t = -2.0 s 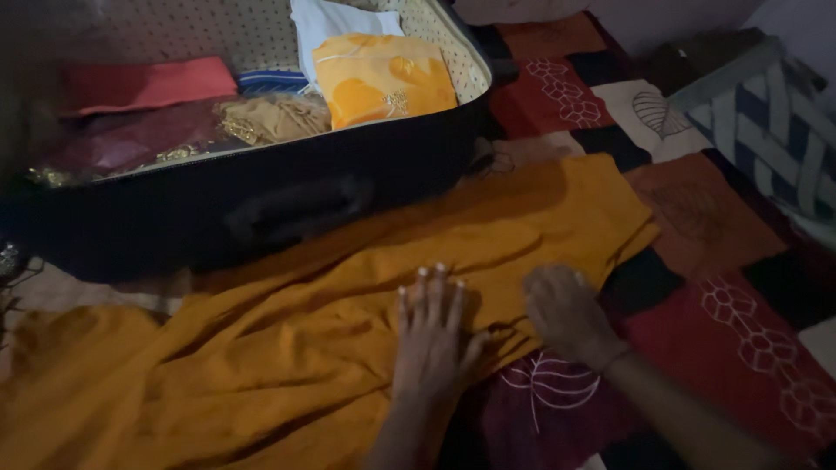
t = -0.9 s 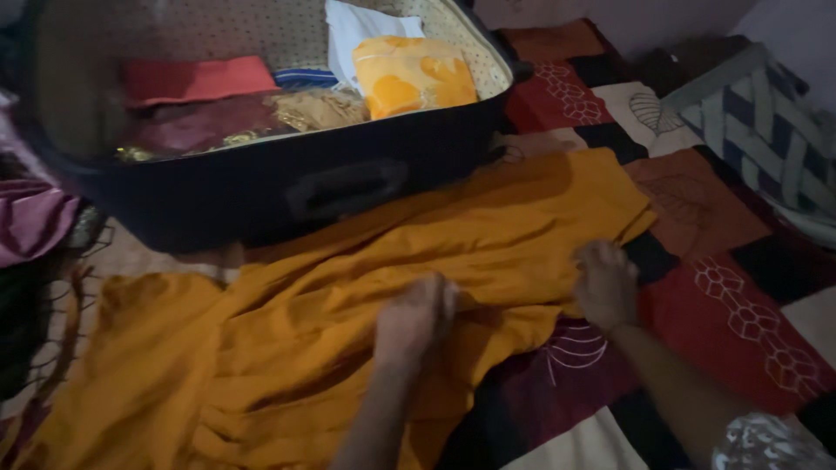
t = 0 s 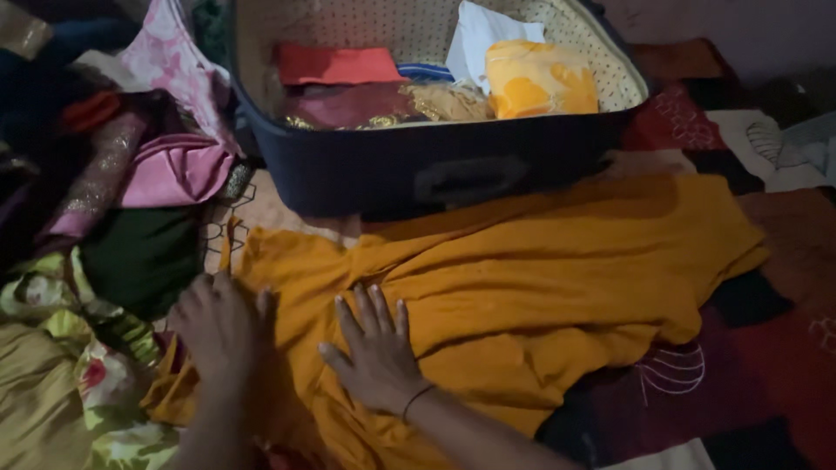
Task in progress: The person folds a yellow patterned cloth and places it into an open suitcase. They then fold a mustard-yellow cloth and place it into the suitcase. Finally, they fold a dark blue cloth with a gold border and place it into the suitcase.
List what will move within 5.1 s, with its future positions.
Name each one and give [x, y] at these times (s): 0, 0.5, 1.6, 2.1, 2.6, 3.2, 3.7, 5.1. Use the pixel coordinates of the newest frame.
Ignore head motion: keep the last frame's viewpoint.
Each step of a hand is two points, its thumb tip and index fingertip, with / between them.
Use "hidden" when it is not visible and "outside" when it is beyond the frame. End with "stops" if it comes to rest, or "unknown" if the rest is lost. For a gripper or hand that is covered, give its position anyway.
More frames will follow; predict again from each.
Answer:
mustard-yellow cloth: [464, 307] [460, 311] [530, 294] [528, 286] [539, 293] [525, 299] [533, 297] [547, 282]
left hand: [269, 292]/[213, 276] [281, 293]/[215, 284] [435, 267]/[411, 254] [484, 338]/[476, 325] [408, 284]/[377, 293] [371, 305]/[337, 350] [352, 289]/[318, 278] [500, 309]/[469, 265]
right hand: [323, 348]/[344, 297] [385, 334]/[395, 285] [416, 222]/[409, 233] [439, 285]/[442, 281] [467, 280]/[479, 253] [414, 332]/[448, 290] [416, 284]/[430, 279] [497, 273]/[501, 271]

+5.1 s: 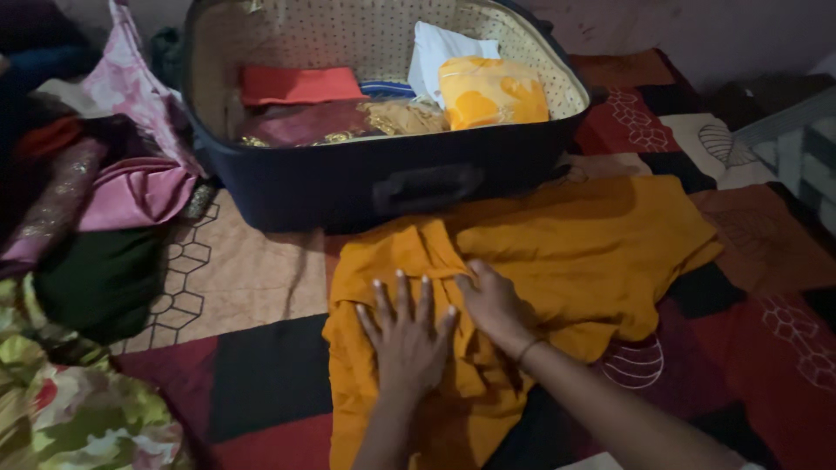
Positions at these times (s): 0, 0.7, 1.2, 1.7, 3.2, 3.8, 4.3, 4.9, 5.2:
mustard-yellow cloth: [503, 281] [499, 289] [501, 288] [508, 267] [511, 269] [435, 305] [487, 292] [513, 264] [512, 266]
left hand: [456, 308]/[424, 268] [380, 312]/[336, 326] [350, 430]/[345, 434] [328, 272]/[329, 294] [360, 298]/[346, 304] [243, 332]/[237, 348] [359, 280]/[331, 269] [519, 297]/[476, 264] [479, 261]/[452, 233]
right hand: [458, 275]/[463, 273] [424, 469]/[395, 406] [460, 426]/[432, 403] [420, 299]/[450, 305] [446, 288]/[463, 300] [296, 320]/[328, 288] [380, 282]/[336, 300] [483, 252]/[482, 261] [483, 268]/[482, 263]

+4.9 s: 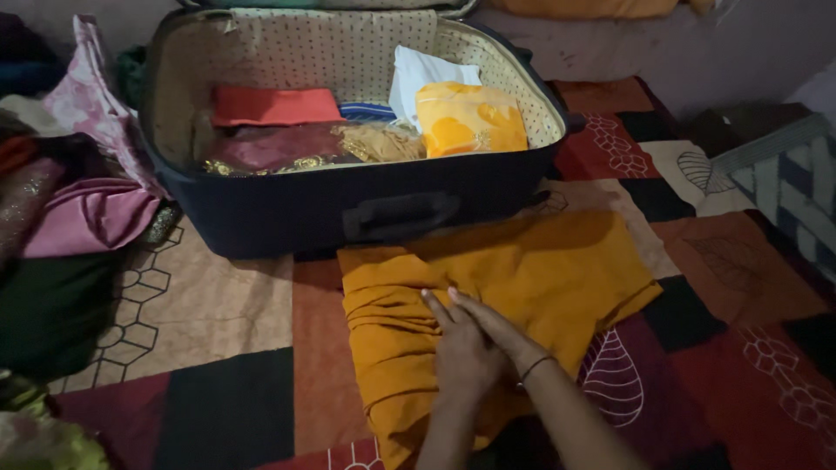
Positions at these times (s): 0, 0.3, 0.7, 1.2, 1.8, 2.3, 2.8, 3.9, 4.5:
mustard-yellow cloth: [490, 300] [488, 302] [494, 309] [498, 315] [491, 316] [490, 317] [490, 317] [476, 323] [439, 339]
left hand: [494, 337]/[451, 300] [453, 298]/[425, 268] [421, 317]/[396, 277] [418, 301]/[386, 273] [393, 327]/[349, 341] [393, 330]/[349, 341] [391, 331]/[350, 344] [372, 332]/[356, 308] [333, 327]/[288, 310]
right hand: [459, 287]/[460, 293] [460, 303]/[460, 295] [419, 310]/[438, 277] [439, 336]/[442, 292] [409, 343]/[418, 304] [406, 341]/[418, 305] [405, 342]/[418, 305] [394, 348]/[407, 314] [344, 368]/[350, 329]

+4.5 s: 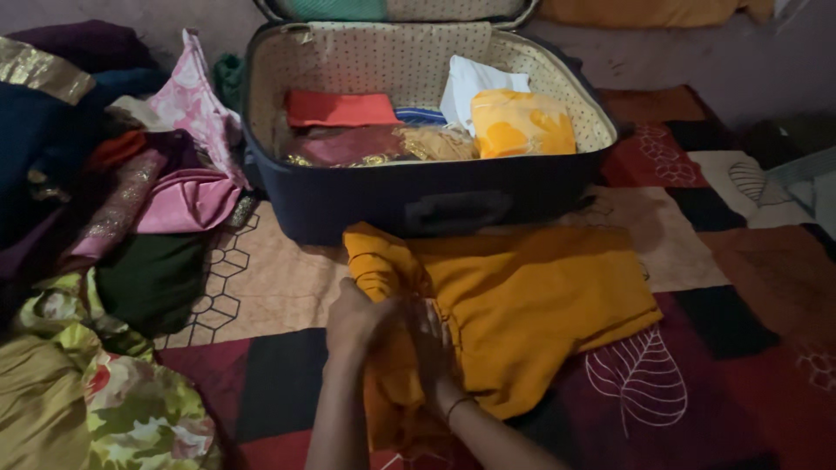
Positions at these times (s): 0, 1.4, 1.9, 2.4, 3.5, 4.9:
mustard-yellow cloth: [490, 320] [537, 290] [536, 291] [526, 289] [566, 303] [624, 90]
left hand: [397, 301]/[356, 285] [516, 271]/[487, 246] [523, 286]/[497, 259] [474, 303]/[453, 322] [653, 272]/[619, 252] [590, 59]/[572, 49]
right hand: [400, 342]/[405, 308] [518, 267]/[540, 264] [523, 273]/[545, 262] [490, 310]/[502, 275] [623, 280]/[614, 296] [661, 62]/[609, 81]

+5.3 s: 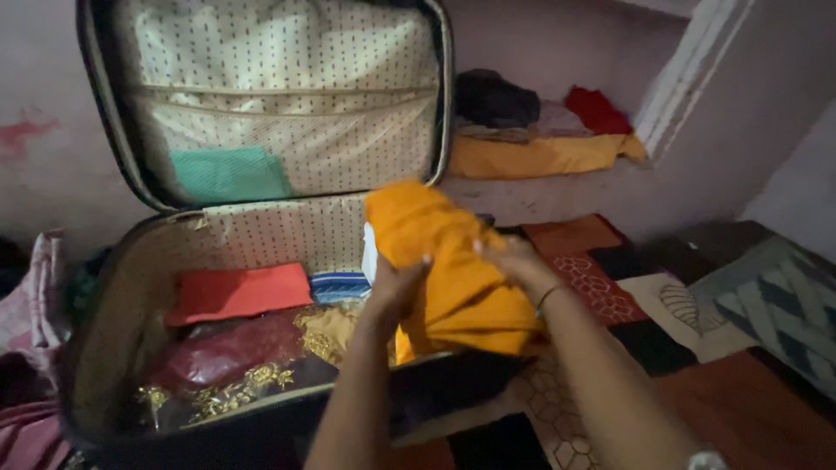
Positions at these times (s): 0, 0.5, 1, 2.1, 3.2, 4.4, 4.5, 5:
mustard-yellow cloth: [451, 272] [449, 291] [439, 287] [437, 283] [438, 292] stops
left hand: [428, 259]/[409, 243] [466, 331]/[433, 270] [466, 365]/[444, 290] [444, 339]/[426, 311] [271, 412]/[264, 392] outside outside outside
right hand: [477, 246]/[487, 249] [485, 344]/[479, 321] [496, 357]/[488, 338] [456, 315]/[464, 302] [281, 416]/[298, 375] [142, 437]/[163, 425] [143, 436]/[166, 425] [133, 443]/[161, 442]

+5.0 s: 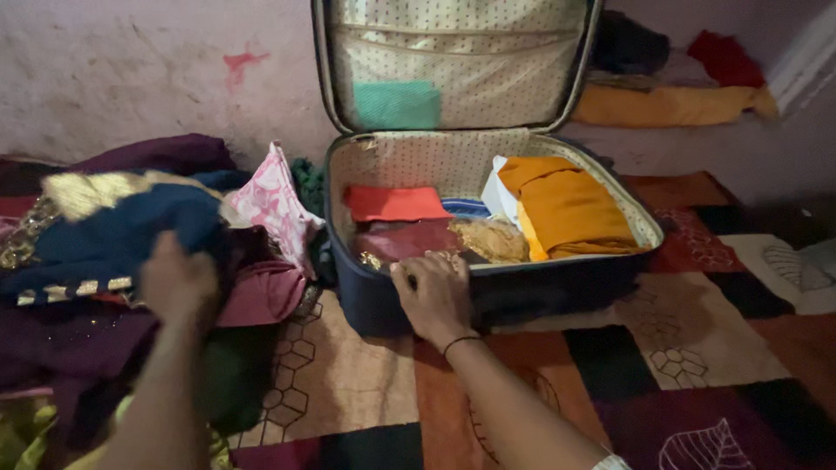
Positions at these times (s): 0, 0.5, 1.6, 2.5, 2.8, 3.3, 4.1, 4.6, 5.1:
dark blue cloth with gold border: [146, 219] [311, 314] [546, 456] [537, 444] [534, 461] outside [547, 451] [554, 439] [564, 375]
left hand: [198, 257]/[179, 250] [296, 267]/[305, 272] [447, 387]/[446, 384] [455, 376]/[434, 353] [448, 454]/[440, 414] [412, 452]/[397, 431] [531, 358]/[524, 345] [495, 323]/[503, 316] [506, 204]/[507, 208]
right hand: [396, 270]/[404, 276] [333, 257]/[338, 259] [588, 390]/[570, 392] [573, 363]/[586, 343] outside/[532, 417] [620, 454]/[626, 459] [589, 333]/[577, 340] [554, 347]/[549, 336] [584, 333]/[594, 303]

